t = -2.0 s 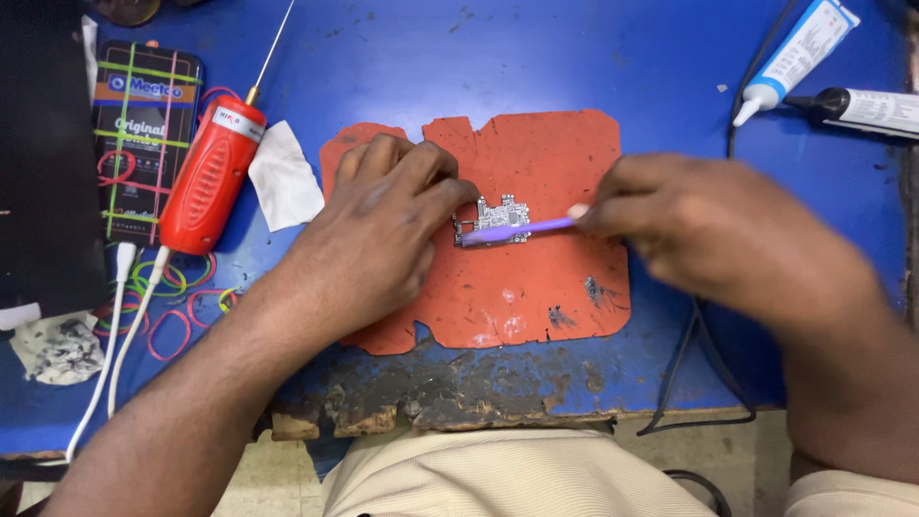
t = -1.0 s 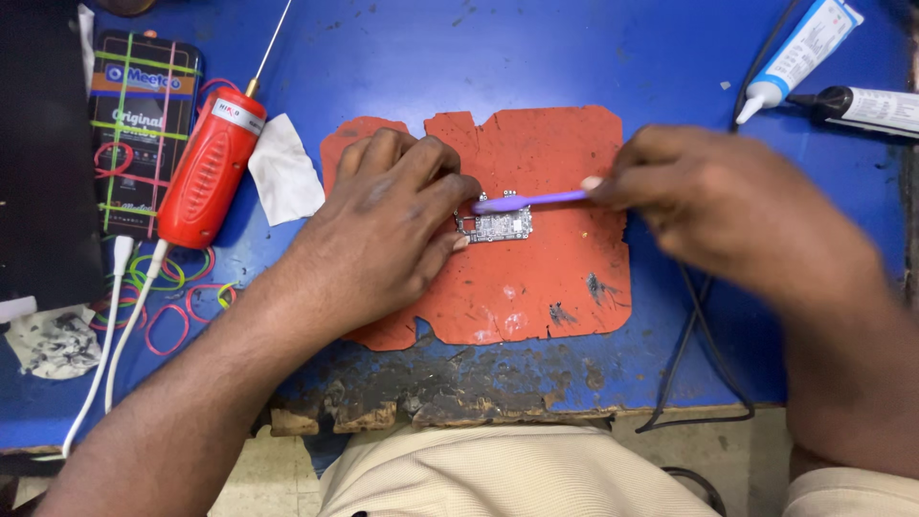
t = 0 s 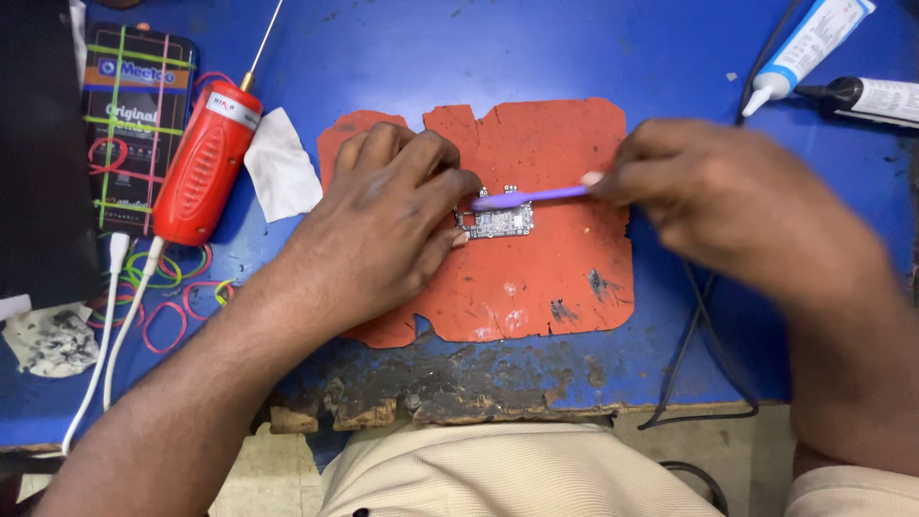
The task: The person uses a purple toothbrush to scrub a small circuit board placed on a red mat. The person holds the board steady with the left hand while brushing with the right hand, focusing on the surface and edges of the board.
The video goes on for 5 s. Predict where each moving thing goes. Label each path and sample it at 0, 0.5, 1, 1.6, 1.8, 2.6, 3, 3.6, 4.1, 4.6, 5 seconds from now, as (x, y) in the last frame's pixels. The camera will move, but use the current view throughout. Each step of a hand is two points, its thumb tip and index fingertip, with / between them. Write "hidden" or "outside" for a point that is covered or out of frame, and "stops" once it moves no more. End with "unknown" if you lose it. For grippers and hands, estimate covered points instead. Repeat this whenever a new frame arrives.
purple toothbrush: (540, 195) (545, 201) (548, 222) (545, 230) (564, 219) (546, 209) (527, 220) (518, 230) (559, 202) (517, 221) (515, 224)
small circuit board: (500, 217) (500, 217) (498, 249) (498, 248) (497, 249) (501, 247) (506, 242) stops
left hand: (458, 239)/(472, 187) (456, 247)/(472, 187) (445, 244)/(489, 215) (451, 249)/(489, 215) (450, 246)/(489, 214) (455, 263)/(478, 212) (477, 282)/(466, 212) stops
right hand: (658, 192)/(603, 186) (649, 196)/(597, 179) (646, 189)/(598, 178) (656, 194)/(603, 193) (652, 184)/(608, 182) (658, 181)/(621, 181) (642, 199)/(608, 192) (656, 214)/(595, 208) (656, 192)/(607, 185) (639, 202)/(603, 202) (635, 214)/(596, 206)

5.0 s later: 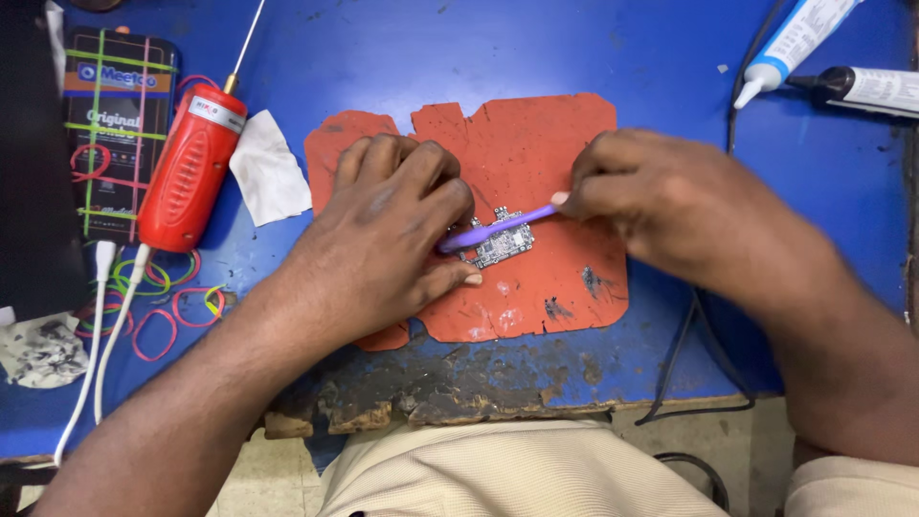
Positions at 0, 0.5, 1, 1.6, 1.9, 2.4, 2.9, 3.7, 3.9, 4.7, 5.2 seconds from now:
purple toothbrush: (507, 224) (555, 201) (516, 220) (545, 205) (552, 205) (516, 234) (568, 219) (527, 219) (548, 209) (528, 214) (552, 209)
left hand: (471, 285)/(457, 216) (469, 284)/(458, 213) (471, 287)/(454, 216) (469, 285)/(460, 212) (472, 285)/(457, 213) (448, 278)/(454, 219) (441, 238)/(457, 223) (426, 240)/(455, 217) (428, 242)/(455, 221) (469, 284)/(460, 217) (465, 274)/(465, 205)
right hand: (627, 212)/(587, 205) (648, 184)/(602, 175) (632, 199)/(595, 197) (654, 192)/(599, 186) (651, 198)/(610, 191) (660, 217)/(593, 212) (668, 198)/(614, 192) (652, 196)/(596, 193) (655, 191)/(603, 186) stops

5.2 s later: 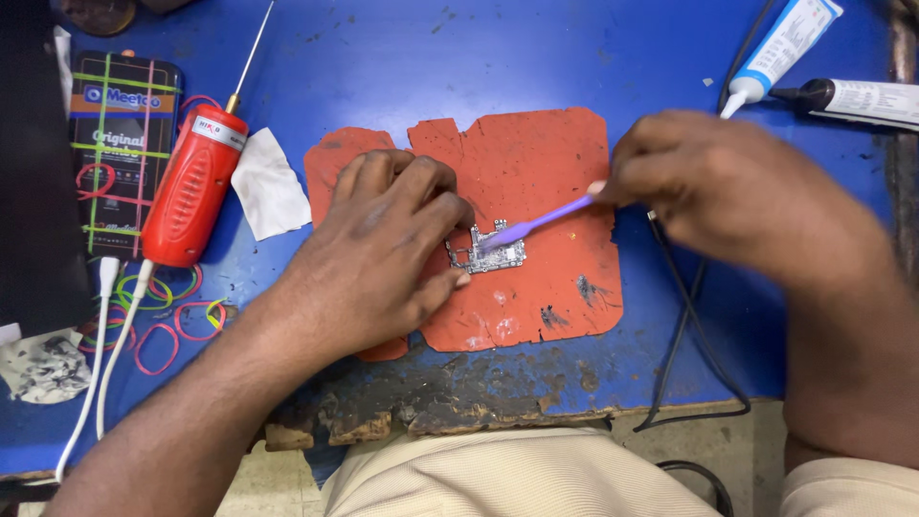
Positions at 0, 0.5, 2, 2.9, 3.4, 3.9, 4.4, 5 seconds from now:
purple toothbrush: (546, 220) (526, 224) (537, 218) (513, 223) (549, 212) (532, 224) (524, 234) (504, 258)
left hand: (462, 284)/(461, 217) (458, 283)/(463, 219) (457, 283)/(457, 227) (458, 285)/(457, 220) (461, 284)/(460, 220) (459, 285)/(459, 220) (455, 284)/(458, 224) (442, 255)/(454, 221)
right hand: (649, 205)/(598, 202) (641, 190)/(590, 194) (642, 205)/(591, 203) (639, 207)/(591, 204) (653, 208)/(603, 203) (642, 208)/(586, 205) (636, 221)/(585, 221) (638, 246)/(579, 233)

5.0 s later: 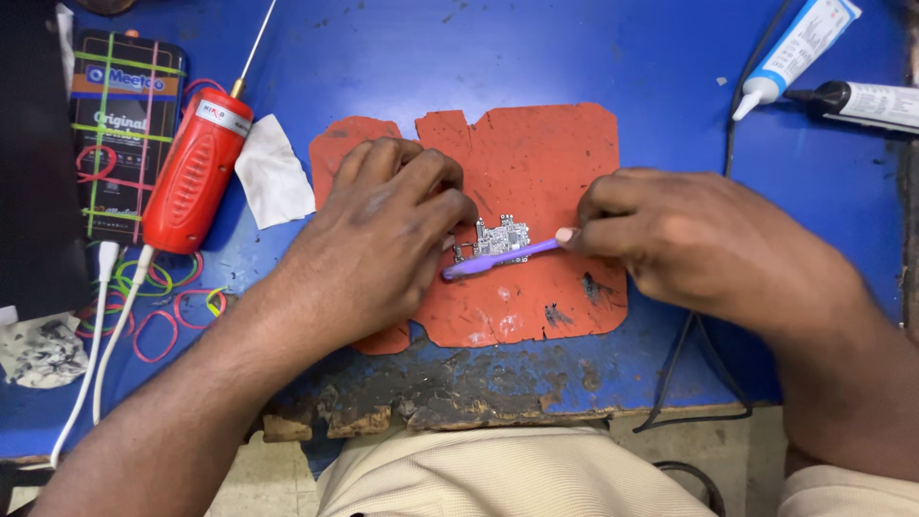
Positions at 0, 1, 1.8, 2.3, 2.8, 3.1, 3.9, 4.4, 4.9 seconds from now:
purple toothbrush: (510, 254) (561, 232) (527, 229) (553, 213) (529, 224) (539, 221) (578, 200) (575, 222) (536, 262)
small circuit board: (495, 243) (495, 244) (496, 247) (498, 248) (496, 246) (496, 246) (499, 256) stops
left hand: (447, 249)/(461, 214) (451, 246)/(463, 214) (430, 238)/(463, 213) (450, 250)/(464, 216) (464, 279)/(462, 215) (462, 278)/(466, 216) (447, 274)/(477, 220) (449, 268)/(484, 235) (452, 265)/(484, 232)
right hand: (646, 245)/(587, 230) (678, 230)/(623, 215) (654, 212)/(608, 211) (670, 220)/(625, 210) (654, 205)/(606, 204) (663, 210)/(606, 209) (688, 142)/(658, 132) (647, 173)/(610, 175) (628, 201)/(591, 204)

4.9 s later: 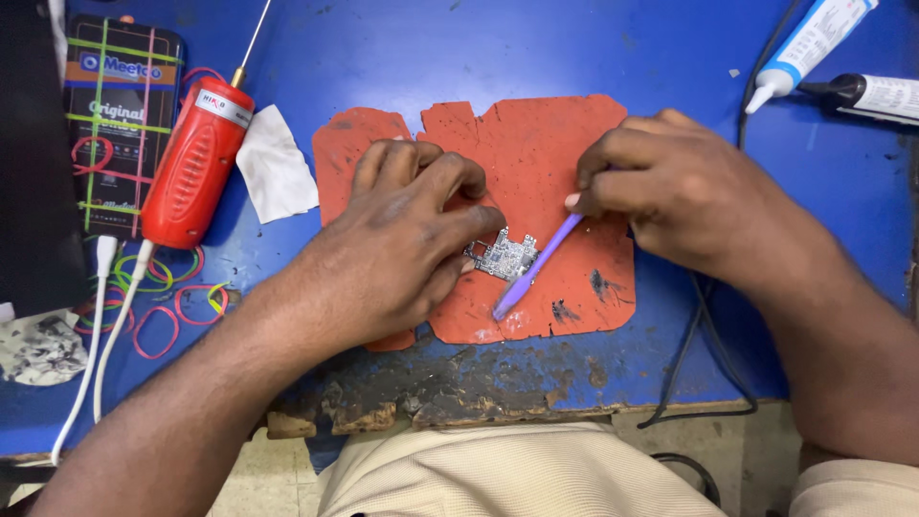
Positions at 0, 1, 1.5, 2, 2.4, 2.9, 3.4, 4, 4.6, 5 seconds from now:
purple toothbrush: (543, 257) (552, 230) (529, 228) (543, 206) (524, 219) (547, 204) (517, 241) (523, 239) (557, 209) (552, 212)
small circuit board: (504, 256) (509, 260) (509, 260) (507, 260) (508, 260) (510, 261) (510, 263) (510, 261) (509, 227) (510, 230)
left hand: (457, 261)/(490, 227) (457, 256)/(493, 228) (449, 253)/(490, 221) (447, 255)/(493, 220) (448, 253)/(491, 221) (450, 254)/(494, 225) (458, 253)/(494, 221) (457, 253)/(493, 221) (478, 276)/(461, 215) (466, 263)/(523, 173)
right hand: (637, 196)/(599, 198) (637, 169)/(612, 181) (616, 184)/(603, 187) (617, 157)/(603, 171) (603, 177)/(595, 182) (621, 160)/(603, 172) (611, 183)/(592, 190) (613, 180)/(598, 186) (674, 157)/(650, 164) (655, 155)/(633, 165)

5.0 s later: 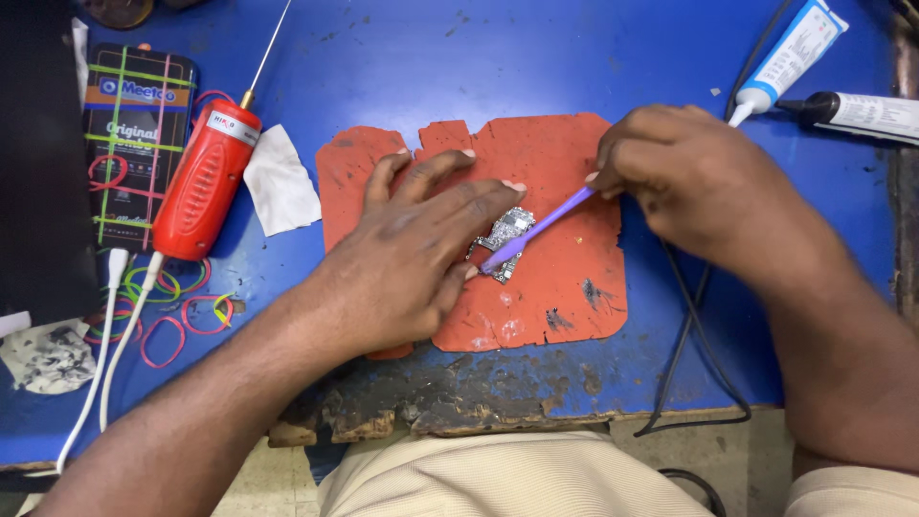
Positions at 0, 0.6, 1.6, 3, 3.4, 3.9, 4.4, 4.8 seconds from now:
purple toothbrush: (544, 224) (541, 222) (524, 231) (560, 205) (541, 220) (563, 208) (534, 242) (548, 236)
small circuit board: (504, 241) (506, 261) stops
left hand: (462, 273)/(515, 187) (455, 282)/(525, 201) (456, 285)/(523, 198) (454, 284)/(525, 199) (450, 280)/(524, 201) stops
right hand: (641, 170)/(620, 178) (647, 175)/(612, 185) (631, 185)/(597, 190) (647, 169)/(612, 174) (647, 170)/(614, 182) (653, 171)/(615, 178) (635, 194)/(607, 196) (641, 188)/(612, 198)

